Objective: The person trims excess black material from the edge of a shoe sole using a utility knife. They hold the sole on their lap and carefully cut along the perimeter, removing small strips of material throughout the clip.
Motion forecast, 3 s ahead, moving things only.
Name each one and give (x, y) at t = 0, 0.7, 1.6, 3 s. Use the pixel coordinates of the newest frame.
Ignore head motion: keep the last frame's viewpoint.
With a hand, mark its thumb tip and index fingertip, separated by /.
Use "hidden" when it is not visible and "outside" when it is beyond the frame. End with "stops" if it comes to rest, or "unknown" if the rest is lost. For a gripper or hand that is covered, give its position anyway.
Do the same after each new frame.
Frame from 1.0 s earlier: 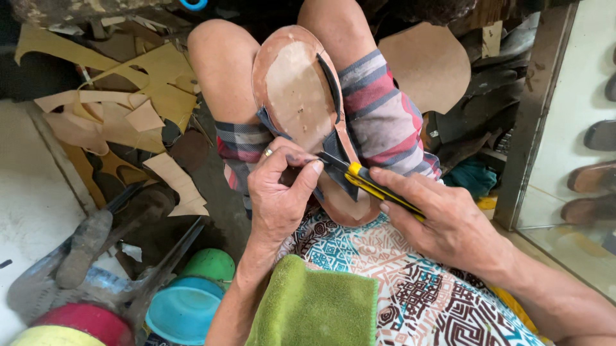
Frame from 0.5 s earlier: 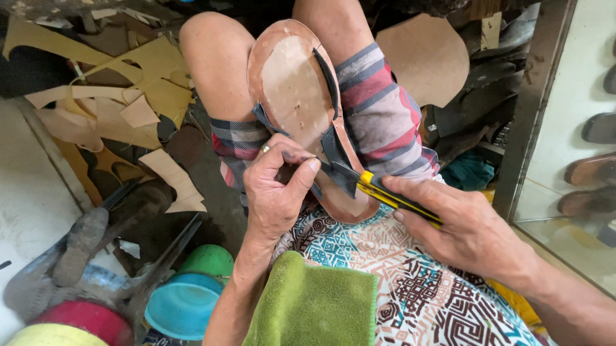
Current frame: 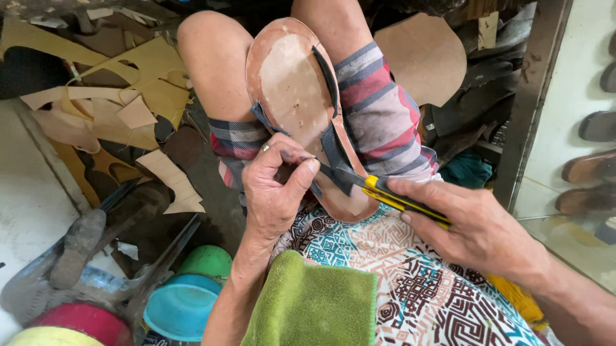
yellow and black utility knife: (395, 197) (377, 188) (382, 193) (388, 197)
left hand: (313, 159)/(307, 166) (311, 159)/(305, 165) (318, 161)/(311, 159) (322, 169)/(315, 167)
right hand: (407, 218)/(390, 182) (393, 209)/(375, 175) (399, 218)/(383, 183) (405, 218)/(387, 185)

